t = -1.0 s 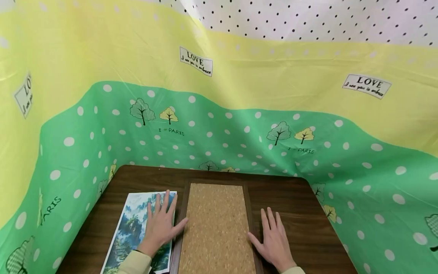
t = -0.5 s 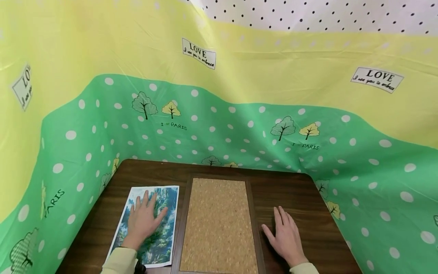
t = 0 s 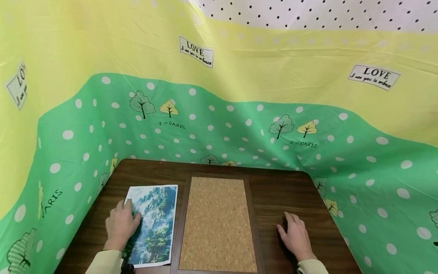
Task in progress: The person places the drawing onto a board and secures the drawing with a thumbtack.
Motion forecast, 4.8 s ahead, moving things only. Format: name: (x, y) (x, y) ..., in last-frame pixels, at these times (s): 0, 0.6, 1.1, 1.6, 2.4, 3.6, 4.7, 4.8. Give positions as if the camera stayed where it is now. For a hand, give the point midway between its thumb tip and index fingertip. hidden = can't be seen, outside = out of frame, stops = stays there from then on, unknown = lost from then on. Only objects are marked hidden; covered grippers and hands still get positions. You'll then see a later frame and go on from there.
mountain landscape drawing: (146, 225) (145, 225) (142, 225) (140, 226) (141, 210) (209, 220) (221, 220) (221, 220)
left hand: (139, 209) (125, 220) (122, 226) (120, 227) (116, 212) (189, 213) (203, 212) (203, 213)

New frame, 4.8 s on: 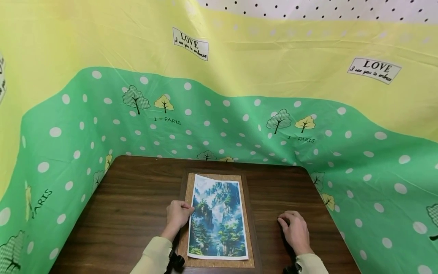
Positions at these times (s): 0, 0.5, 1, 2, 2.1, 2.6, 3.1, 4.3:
small thumbtack: hidden hidden (235, 191) (218, 182) stops
right hand: (286, 219) (272, 209) (241, 192) (224, 183) stops

